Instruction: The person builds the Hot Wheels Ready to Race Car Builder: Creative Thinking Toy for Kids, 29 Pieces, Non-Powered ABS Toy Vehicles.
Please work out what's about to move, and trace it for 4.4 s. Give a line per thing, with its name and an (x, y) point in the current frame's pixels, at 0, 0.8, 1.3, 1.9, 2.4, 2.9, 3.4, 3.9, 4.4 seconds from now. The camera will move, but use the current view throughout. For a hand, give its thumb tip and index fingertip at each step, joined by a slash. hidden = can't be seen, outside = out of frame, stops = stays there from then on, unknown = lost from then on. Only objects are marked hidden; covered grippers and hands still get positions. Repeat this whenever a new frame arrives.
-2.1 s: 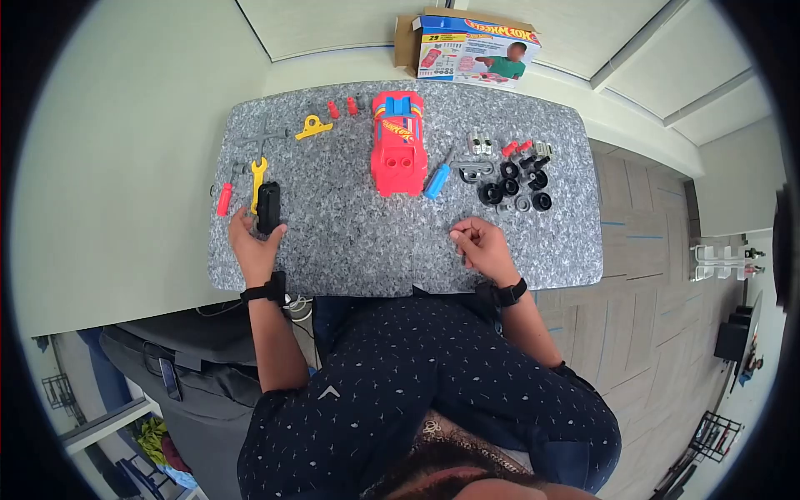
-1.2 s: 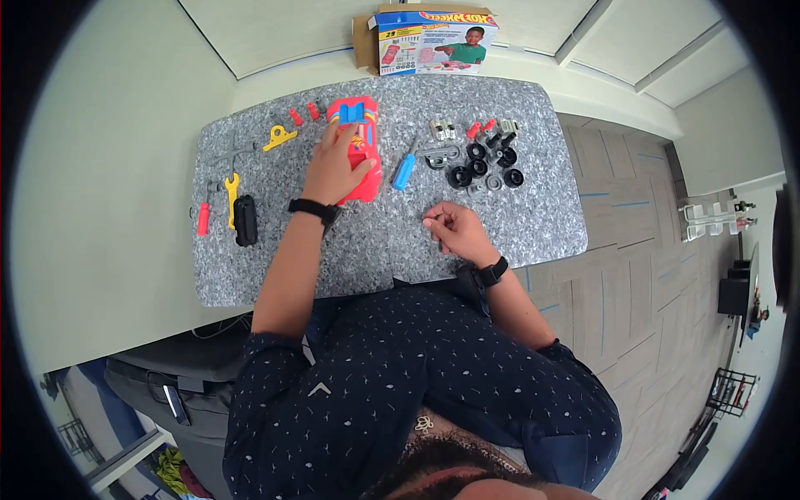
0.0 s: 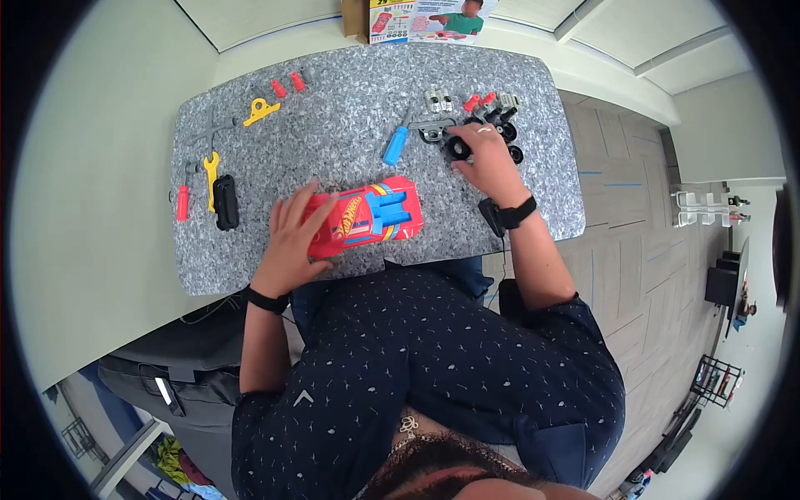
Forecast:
red toy car body: (355, 217) (376, 206) (382, 206) (379, 209) (378, 209) (370, 212) (366, 215) (340, 214) (340, 215)
black toy wheel: (459, 147) (359, 234) (352, 228) (344, 232) (340, 234) (331, 236) (331, 237) (325, 234) (324, 234)
black toy wheel: (515, 155) (515, 155) (515, 155) (526, 156) (431, 199) (424, 205) (419, 209) stops
silver wheel rim: (494, 163) (494, 163) (494, 163) (494, 163) (494, 163) (492, 163) (494, 174) (418, 210) (418, 212)
left hand: (327, 262)/(337, 198) (354, 261)/(343, 206) (357, 246)/(344, 199) (346, 243)/(353, 187) (344, 243)/(353, 190) (335, 241)/(346, 192) (359, 252)/(345, 190) (421, 227)/(412, 190) (419, 228)/(412, 191)
right hand: (457, 164)/(452, 132) (370, 253)/(351, 216) (391, 230)/(384, 190) (514, 162)/(525, 137) (428, 221)/(430, 185) (492, 170)/(497, 151) (491, 173)/(487, 163) (423, 206)/(412, 197) (422, 216)/(414, 204)

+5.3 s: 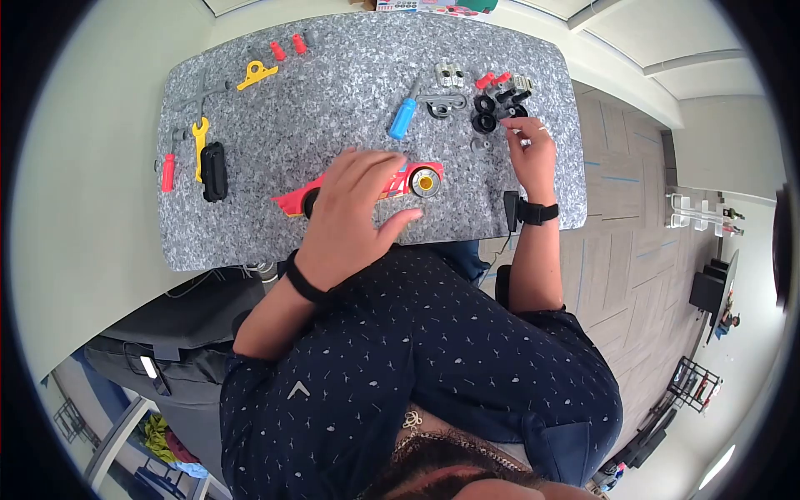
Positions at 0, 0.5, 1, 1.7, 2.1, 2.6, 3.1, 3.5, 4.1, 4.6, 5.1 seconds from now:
red toy car body: (390, 184) (365, 185) (365, 183) (366, 189) (364, 188) (368, 185) (385, 181) stops
black toy wheel: (311, 203) (322, 206) (321, 205) (339, 204) (338, 204) (339, 202) (344, 201) stops
black toy wheel: (425, 181) (426, 183) (426, 182) (442, 178) (441, 177) (441, 176) (446, 179) stops
silver wheel rim: (425, 182) (426, 183) (426, 182) (442, 180) (441, 178) (441, 177) (446, 179) stops
black wheel rim: (484, 105) (484, 105) (483, 93) (339, 204) (338, 205) (338, 204) (344, 202) stops
black toy screw: hidden hidden hidden (502, 96) (502, 96) (502, 96) (502, 96) (502, 96) (509, 95) (489, 94) (349, 197)
left hand: (411, 212)/(403, 160) (307, 199)/(290, 160) (338, 227)/(324, 177) (349, 224)/(338, 176) (354, 226)/(337, 176) (348, 221)/(337, 176) (351, 221)/(341, 174) (358, 228)/(345, 172) (344, 228)/(318, 168) (293, 197)/(273, 170) (343, 213)/(336, 191)
right hand: (509, 131)/(505, 122) (472, 110)/(485, 99) (480, 92)/(480, 84) (345, 205)/(339, 182) (349, 224)/(339, 195) (347, 221)/(346, 188) (499, 151)/(501, 134) (507, 131)/(508, 116) (513, 94)/(516, 83) (506, 112)/(515, 96) (369, 202)/(372, 191)

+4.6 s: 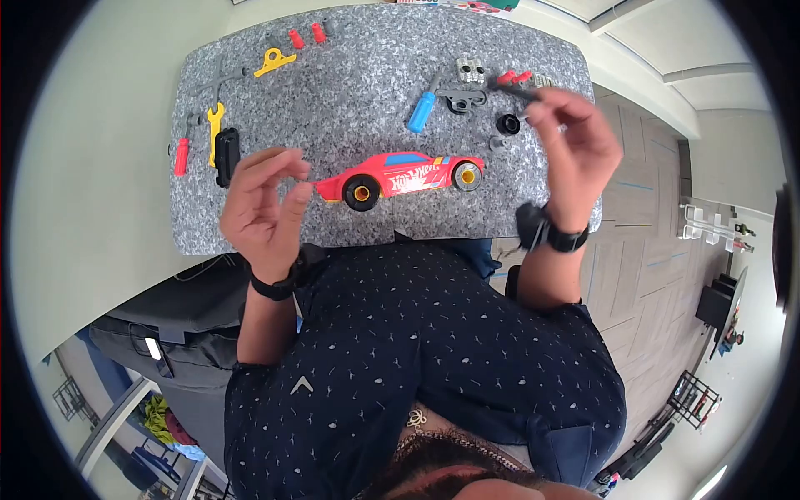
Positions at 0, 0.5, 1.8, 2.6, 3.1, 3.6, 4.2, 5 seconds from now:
red toy car body: (402, 175) (402, 175) (402, 175) (404, 177) (399, 176) (395, 180) (384, 185) (391, 183)
blue toy screwdriver: (422, 110) (422, 110) (422, 110) (421, 114) (443, 93) (358, 176) (350, 189) (345, 181)
black toy screw: (512, 90) (364, 188) (360, 193) (361, 195) (359, 195) hidden hidden hidden
left hand: (306, 186)/(288, 157) (357, 203)/(351, 181) (363, 210)/(358, 185) (351, 211)/(358, 181) (328, 197)/(335, 167) (359, 197)/(356, 170) (359, 197)/(357, 163) (355, 199)/(352, 158)
right hand: (527, 110)/(537, 94) (384, 194)/(388, 183) (482, 146)/(482, 141) (454, 117)/(432, 101) (439, 117)/(418, 61) (357, 205)/(328, 145) (347, 215)/(333, 171) (339, 217)/(335, 172)

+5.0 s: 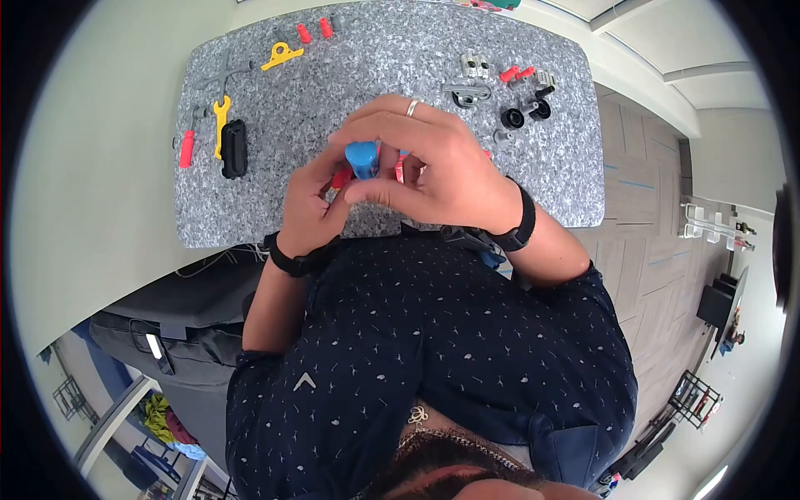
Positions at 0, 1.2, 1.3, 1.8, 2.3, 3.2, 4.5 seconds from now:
red toy car body: (401, 170) (413, 165) (409, 165) (397, 168) (368, 161) (389, 164) (365, 161)
blue toy screwdriver: (362, 159) (536, 119) (572, 118) (554, 119) (547, 113) (501, 165) (467, 163)
black toy wheel: hidden (380, 184) (375, 185) (355, 181) (332, 178) stops
black toy wheel: hidden (475, 171) (472, 172) (440, 170) (445, 176) (444, 171) hidden
silver wheel rim: hidden (475, 171) (472, 173) (440, 172) (445, 177) (444, 171) hidden
silver toy screw: (529, 107) (529, 107) (529, 107) (529, 107) (536, 102) (475, 135) (455, 160)
left hand: (364, 187)/(361, 146) (388, 190)/(398, 147) (383, 188)/(396, 147) (395, 203)/(403, 149) (438, 204)/(451, 166) (435, 175)/(438, 137) (441, 187)/(440, 159)
right hand: (352, 199)/(349, 153) (545, 102)/(536, 77) (560, 104)/(556, 89) (531, 110)/(540, 95) (529, 107)/(533, 99) (460, 166)/(469, 152) (468, 166)/(441, 141)

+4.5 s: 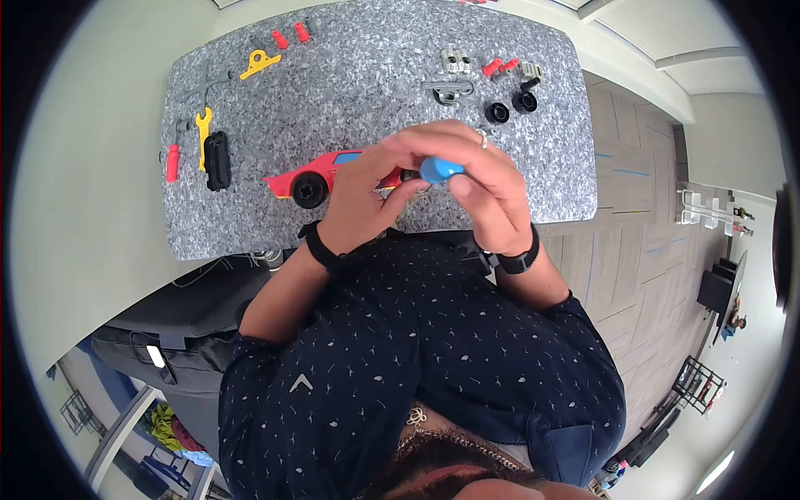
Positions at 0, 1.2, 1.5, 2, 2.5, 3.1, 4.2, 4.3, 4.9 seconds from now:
red toy car body: (340, 169) (341, 169) (341, 169) (341, 168) (341, 167) (334, 171) (404, 156) stops
blue toy screwdriver: (438, 170) (439, 164) (436, 164) (437, 170) (432, 160) (520, 150) (497, 161) (496, 162) (511, 123)
black toy wheel: (309, 190) (310, 189) (310, 190) (310, 190) (310, 189) (309, 190) (443, 171) stops
left hand: (420, 191)/(416, 162) (423, 187)/(427, 146) (422, 187)/(422, 147) (418, 188)/(421, 151) (414, 184)/(421, 158) (414, 198)/(430, 142) (355, 182)/(351, 153) (357, 183)/(352, 153) (368, 192)/(362, 152)
right hand: (436, 175)/(405, 150) (438, 181)/(434, 154) (436, 179)/(432, 155) (422, 187)/(434, 153) (425, 179)/(431, 152) (523, 139)/(517, 118) (467, 167)/(470, 132) (465, 169)/(469, 133) (506, 126)/(493, 101)

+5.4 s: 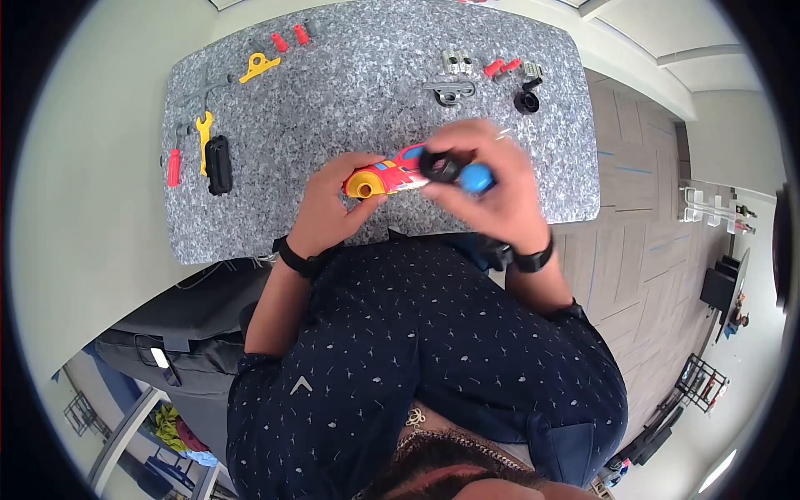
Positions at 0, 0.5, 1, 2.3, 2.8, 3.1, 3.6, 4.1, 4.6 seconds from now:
red toy car body: (405, 170) (429, 160) (410, 174) (410, 174) (401, 166) (414, 179) (401, 186) (434, 166) (451, 170)
blue toy screwdriver: (475, 179) (394, 203) (560, 132) (523, 99) (480, 90) (500, 93) (450, 165) (378, 197) (455, 128)
black toy wheel: (451, 178) (459, 181) (444, 193) (443, 192) (442, 185) hidden hidden hidden hidden
black toy wheel: (439, 164) (362, 190) (347, 198) (347, 197) (343, 185) (347, 198) (353, 203) stops
silver wheel rim: (468, 89) (468, 89) (468, 89) (468, 89) (466, 92) (452, 110) (402, 179) (351, 207) (352, 222)
left hand: (381, 198)/(380, 160) (382, 202)/(370, 143) (367, 208)/(368, 165) (369, 219)/(369, 164) (362, 202)/(360, 152) (363, 202)/(369, 165) (370, 205)/(374, 171) (377, 220)/(368, 175) (365, 228)/(367, 179)
right hand: (430, 191)/(433, 150) (369, 217)/(373, 189) (529, 123)/(540, 108) (501, 99)/(503, 83) (470, 101)/(467, 81) (491, 96)/(488, 81) (412, 176)/(408, 157) (363, 201)/(354, 189) (369, 211)/(350, 209)

